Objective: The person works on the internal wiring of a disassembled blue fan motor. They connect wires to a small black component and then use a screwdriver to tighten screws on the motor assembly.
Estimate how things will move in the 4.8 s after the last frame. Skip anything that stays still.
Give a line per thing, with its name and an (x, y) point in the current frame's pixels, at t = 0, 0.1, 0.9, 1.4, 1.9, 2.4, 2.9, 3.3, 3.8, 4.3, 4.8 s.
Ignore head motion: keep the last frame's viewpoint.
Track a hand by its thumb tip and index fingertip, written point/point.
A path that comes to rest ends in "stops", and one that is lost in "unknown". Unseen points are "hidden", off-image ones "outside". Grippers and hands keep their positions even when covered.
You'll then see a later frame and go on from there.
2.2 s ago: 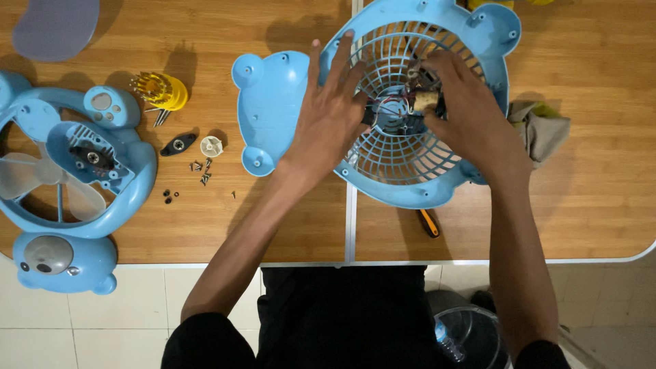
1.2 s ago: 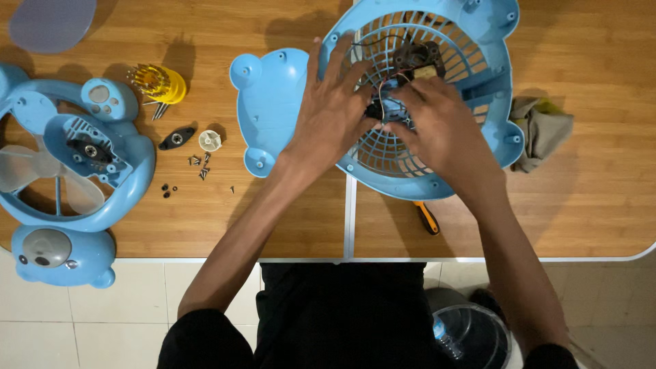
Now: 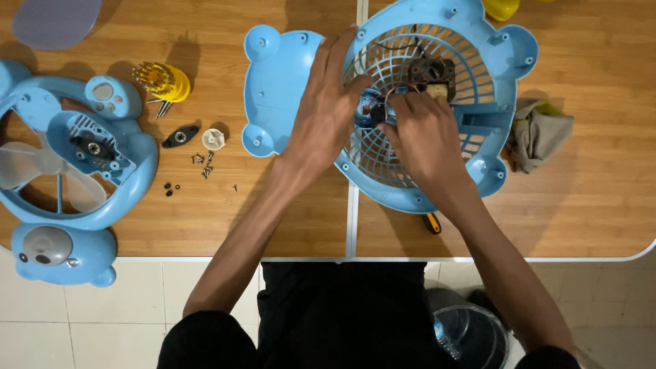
dark metal fan motor with tan coil: (432, 77) (432, 77) (425, 79) (414, 67) (404, 71) (403, 63) stops
small black wired switch: (378, 114) (380, 115) (363, 118) (363, 118) (363, 118) (364, 120) (364, 121) (366, 116) stops
left hand: (343, 100)/(369, 76) (343, 101)/(367, 80) (346, 103)/(369, 81) (344, 105)/(371, 83) (347, 102)/(373, 78) (342, 106)/(367, 82) (344, 104)/(368, 82) (350, 106)/(357, 87) (361, 130)/(364, 107) (366, 132)/(360, 114) (363, 126)/(358, 115)
right hand: (381, 128)/(389, 102) (385, 130)/(397, 98) (418, 93)/(459, 65) (406, 78)/(439, 52) (408, 79)/(418, 49) (369, 118)/(377, 108) (373, 122)/(371, 115) (381, 110)/(373, 101) (385, 106)/(377, 95) (369, 108)/(360, 96) (385, 108)/(380, 98)

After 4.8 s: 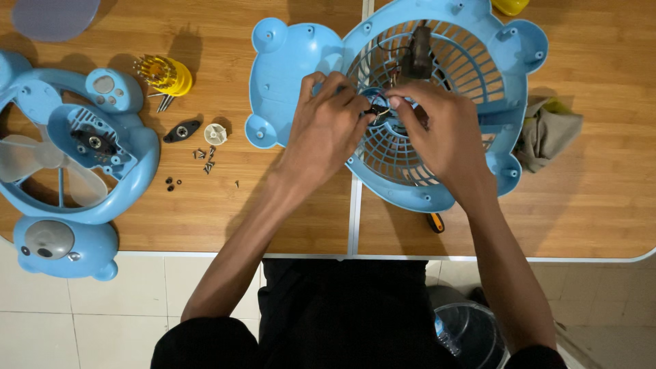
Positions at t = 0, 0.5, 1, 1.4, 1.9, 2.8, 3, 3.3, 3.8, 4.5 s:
small black wired switch: (375, 107) (380, 107) (382, 106) (391, 108) (385, 108) (391, 113) stops
left hand: (371, 121)/(366, 109) (375, 120)/(369, 106) (376, 114)/(378, 104) (373, 113)/(379, 99) (380, 115)/(382, 99) (389, 120)/(388, 105) (400, 140)/(392, 111) (396, 132)/(391, 111) (382, 130)/(388, 107) (378, 137)/(391, 99)
right hand: (394, 102)/(389, 92) (408, 110)/(387, 88) (386, 135)/(393, 99) (391, 127)/(398, 98) (390, 128)/(392, 102) (403, 119)/(377, 85) (409, 114)/(384, 91) (413, 100)/(404, 85) (409, 104)/(420, 103) (411, 101)/(427, 104)

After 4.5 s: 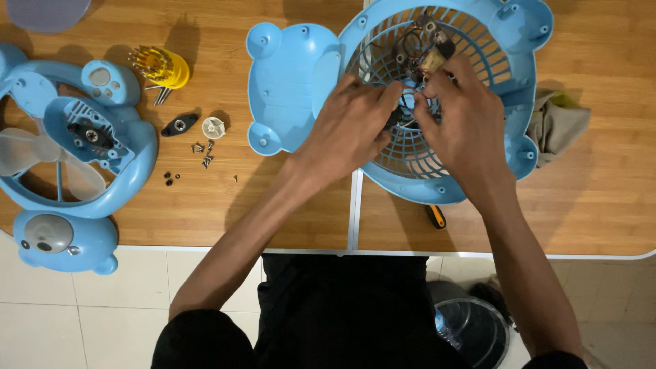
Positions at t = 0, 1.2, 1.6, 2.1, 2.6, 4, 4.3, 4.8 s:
small black wired switch: (394, 113) (392, 107) (391, 106) (392, 107) (391, 105) (380, 106) (379, 103) (378, 100)
left hand: (381, 133)/(394, 94) (374, 125)/(394, 93) (376, 126)/(393, 93) (374, 124)/(394, 94) (375, 116)/(389, 99) (355, 103)/(377, 77) (339, 85)/(338, 22) (344, 94)/(349, 28)
right hand: (415, 96)/(432, 99) (398, 130)/(405, 115) (400, 128)/(413, 119) (406, 116)/(408, 104) (393, 116)/(399, 103) (387, 121)/(391, 102) stops

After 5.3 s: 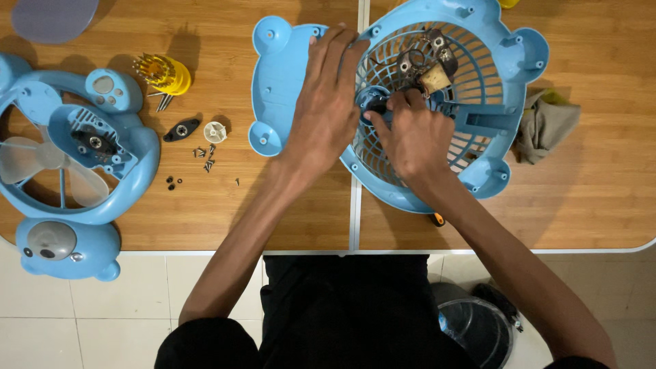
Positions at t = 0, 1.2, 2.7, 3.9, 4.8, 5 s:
blue bear-shaped fan rear housing with grille: (407, 100) (405, 101) (407, 103) (397, 107) (393, 101) (394, 98)
dark metal fan motor with tan coil: (428, 63) (428, 63) (448, 74) (465, 82) (451, 90) (451, 91)
small black wired switch: (376, 107) (373, 107) (379, 114) (409, 124) hidden hidden
left hand: (346, 103)/(363, 41) (345, 100)/(370, 43) (351, 94)/(364, 69) (404, 133)/(409, 126) (371, 118)/(386, 97) (370, 126)/(387, 91)
right hand: (368, 118)/(391, 109) (375, 117)/(387, 109) (448, 86)/(475, 66) (455, 99)/(493, 87) (440, 104)/(480, 86) (443, 105)/(487, 67)

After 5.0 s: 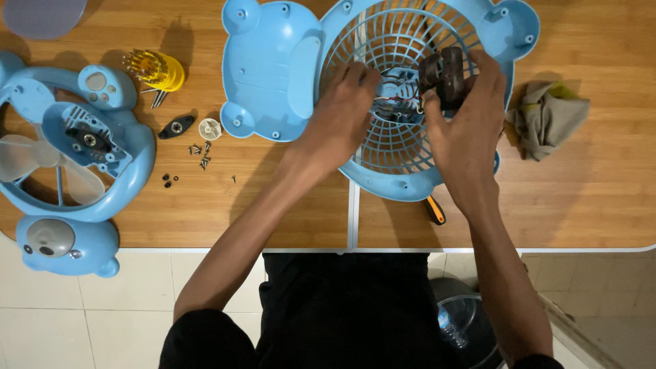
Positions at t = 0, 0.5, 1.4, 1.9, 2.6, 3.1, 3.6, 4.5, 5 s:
small black wired switch: hidden hidden (380, 97) (378, 94) (364, 93) (359, 92) stops
left hand: (362, 117)/(378, 81) (342, 119)/(364, 86) (358, 117)/(370, 85) (348, 134)/(359, 59) (329, 91)/(326, 28) (328, 97)/(327, 31) (324, 92)/(326, 30) (324, 90)/(325, 31) (321, 94)/(334, 35)
right hand: (436, 94)/(477, 52) (436, 97)/(464, 54) (381, 106)/(382, 93) (378, 97)/(375, 87) (374, 89)/(371, 73) (359, 103)/(362, 79) (358, 101)/(365, 76) (360, 95)/(367, 78) (356, 93)/(376, 75)

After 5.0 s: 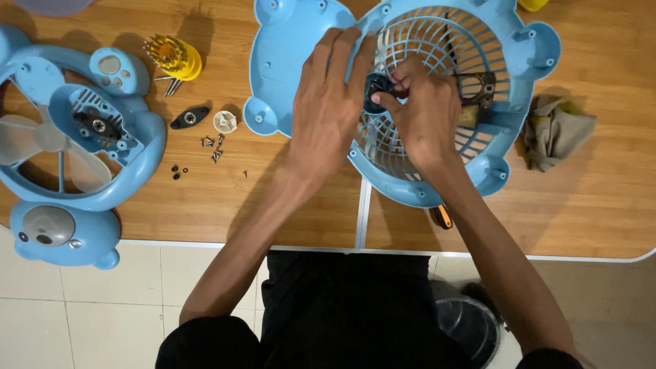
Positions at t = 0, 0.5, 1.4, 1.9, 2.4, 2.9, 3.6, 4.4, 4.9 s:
blue bear-shaped fan rear housing with grille: (410, 90) (404, 95) (409, 91) (406, 79) (415, 77) (413, 79) (410, 85) (409, 84) (402, 96)
small black wired switch: (380, 90) (393, 85) (393, 90) (370, 94) (373, 92) (370, 96) (369, 98) (375, 96) (381, 103)
left hand: (343, 95)/(365, 36) (366, 101)/(371, 82) (375, 99)/(387, 91) (237, 102)/(237, 88) (210, 149)/(200, 137) (216, 147)/(207, 141) (214, 141)/(203, 134) (238, 150)/(230, 143) (378, 99)/(392, 93)
right hand: (375, 96)/(397, 80) (387, 94)/(399, 81) (382, 90)/(393, 81) (370, 97)/(381, 86) (375, 94)/(386, 86) (374, 98)/(381, 87) (373, 100)/(378, 84) (376, 101)/(382, 86) (377, 105)/(381, 92)

